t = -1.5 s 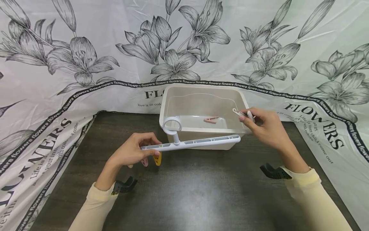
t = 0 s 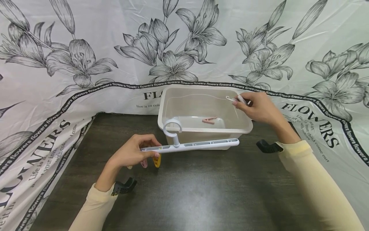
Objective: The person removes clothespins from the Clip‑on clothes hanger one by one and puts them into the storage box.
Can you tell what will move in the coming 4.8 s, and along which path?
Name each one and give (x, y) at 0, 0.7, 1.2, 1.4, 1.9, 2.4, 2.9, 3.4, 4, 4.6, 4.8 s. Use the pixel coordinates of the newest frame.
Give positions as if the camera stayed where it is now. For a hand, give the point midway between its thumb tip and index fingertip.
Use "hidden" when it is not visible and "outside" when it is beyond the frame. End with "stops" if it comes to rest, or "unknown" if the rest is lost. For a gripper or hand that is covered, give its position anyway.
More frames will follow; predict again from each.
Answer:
pale blue clip-on hanger: (186, 146) (186, 146) (188, 148) (188, 148) (188, 152) (190, 154) (192, 159) (197, 158) (203, 154) (209, 147) (211, 146)
white clothespin: (240, 100) (223, 122) stops
beige clothespin: (130, 167) (130, 167) hidden hidden hidden hidden hidden hidden (155, 158) (164, 146) (164, 146)
light pink clothespin: (144, 163) (145, 164) (147, 163) (148, 164) (153, 165) hidden hidden hidden (168, 157) (179, 149) (180, 149)
left hand: (158, 153) (159, 153) (161, 154) (162, 155) (167, 157) (170, 158) (171, 161) (171, 158) (166, 146) (165, 139) (165, 139)
right hand: (238, 105) (227, 106) (225, 117) (224, 123) (214, 143) (206, 154) (206, 163) (211, 162) (220, 160) (230, 153) (231, 153)

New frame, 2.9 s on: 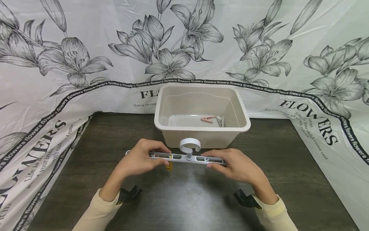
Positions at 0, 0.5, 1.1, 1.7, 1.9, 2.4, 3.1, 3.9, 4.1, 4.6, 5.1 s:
pale blue clip-on hanger: (189, 158) (194, 157) (200, 153) (206, 146) (208, 145) stops
beige clothespin: hidden hidden (151, 158) (161, 146) (160, 145) (161, 143) (153, 138) (150, 136) stops
light pink clothespin: hidden hidden (164, 157) (176, 149) (177, 148) (182, 148) (181, 149) stops
left hand: (168, 160) (167, 158) (162, 146) (161, 139) (162, 139) (166, 146) (159, 144) (158, 140) stops
right hand: (203, 163) (208, 162) (217, 160) (227, 152) (228, 152) (233, 152) (230, 155) stops

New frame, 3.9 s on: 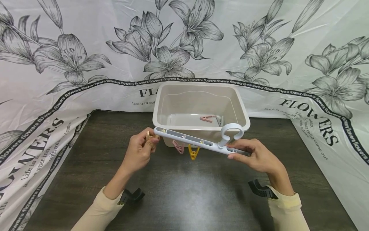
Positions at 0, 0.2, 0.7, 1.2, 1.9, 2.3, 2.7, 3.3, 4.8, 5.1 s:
pale blue clip-on hanger: (210, 145) (210, 145) (210, 145) (209, 145) (213, 145) (218, 142) stops
beige clothespin: (148, 135) (147, 136) (146, 137) (145, 135) (147, 136) (151, 138) (146, 129) (146, 115) (167, 98) (171, 101)
light pink clothespin: (179, 147) (178, 147) (179, 147) (178, 149) (183, 147) (187, 145) (188, 146) stops
left hand: (156, 140) (156, 138) (154, 136) (155, 139) (155, 142) (157, 143) (153, 133) (153, 117) (170, 105) (176, 100)
right hand: (227, 154) (227, 155) (228, 154) (227, 154) (232, 153) stops

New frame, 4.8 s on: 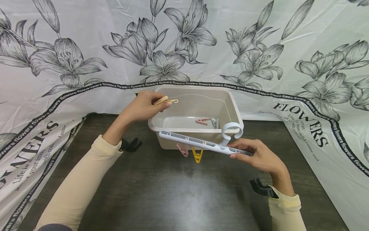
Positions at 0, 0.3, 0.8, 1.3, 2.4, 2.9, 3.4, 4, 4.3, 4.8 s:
pale blue clip-on hanger: (212, 146) (212, 146) (212, 146) (212, 146) (212, 146) (212, 145) (210, 146) (208, 147) (206, 148) (203, 147)
light pink clothespin: (183, 150) (183, 151) (183, 151) (183, 150) (183, 150) (182, 150) (180, 151) (176, 152) (172, 150) (167, 147)
left hand: (165, 107) (171, 103) (169, 103) (165, 108) (156, 127) (162, 135) (173, 146) (180, 154) (177, 153) (172, 151)
right hand: (229, 154) (229, 154) (230, 153) (229, 153) (230, 154) (230, 153) (228, 153) (225, 154) (224, 155) (221, 156)

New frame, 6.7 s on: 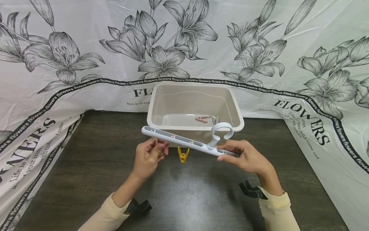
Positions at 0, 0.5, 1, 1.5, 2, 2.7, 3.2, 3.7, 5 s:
pale blue clip-on hanger: (198, 146) (198, 145) (196, 144) (195, 144) (194, 144) (193, 145) (192, 144) (196, 142) (210, 139)
light pink clothespin: (160, 144) (160, 143) (156, 141) (154, 141) (154, 142) (154, 142) (152, 141) (149, 136) (147, 127)
left hand: (165, 146) (165, 146) (160, 142) (158, 141) (159, 143) (159, 143) (158, 140) (153, 133) (150, 130)
right hand: (217, 156) (216, 155) (213, 156) (212, 157) (213, 156) (211, 157) (211, 156) (214, 154) (229, 151)

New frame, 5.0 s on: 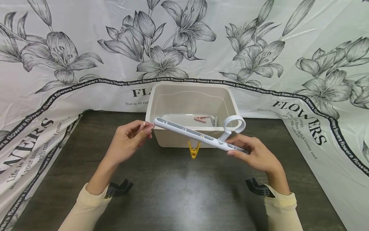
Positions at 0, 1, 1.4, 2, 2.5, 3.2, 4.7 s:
light pink clothespin: (145, 127) (153, 105) (156, 101) (162, 95) (171, 115) hidden (166, 123)
left hand: (149, 129) (156, 109) (160, 105) (167, 98) (171, 96) (162, 91) (164, 133)

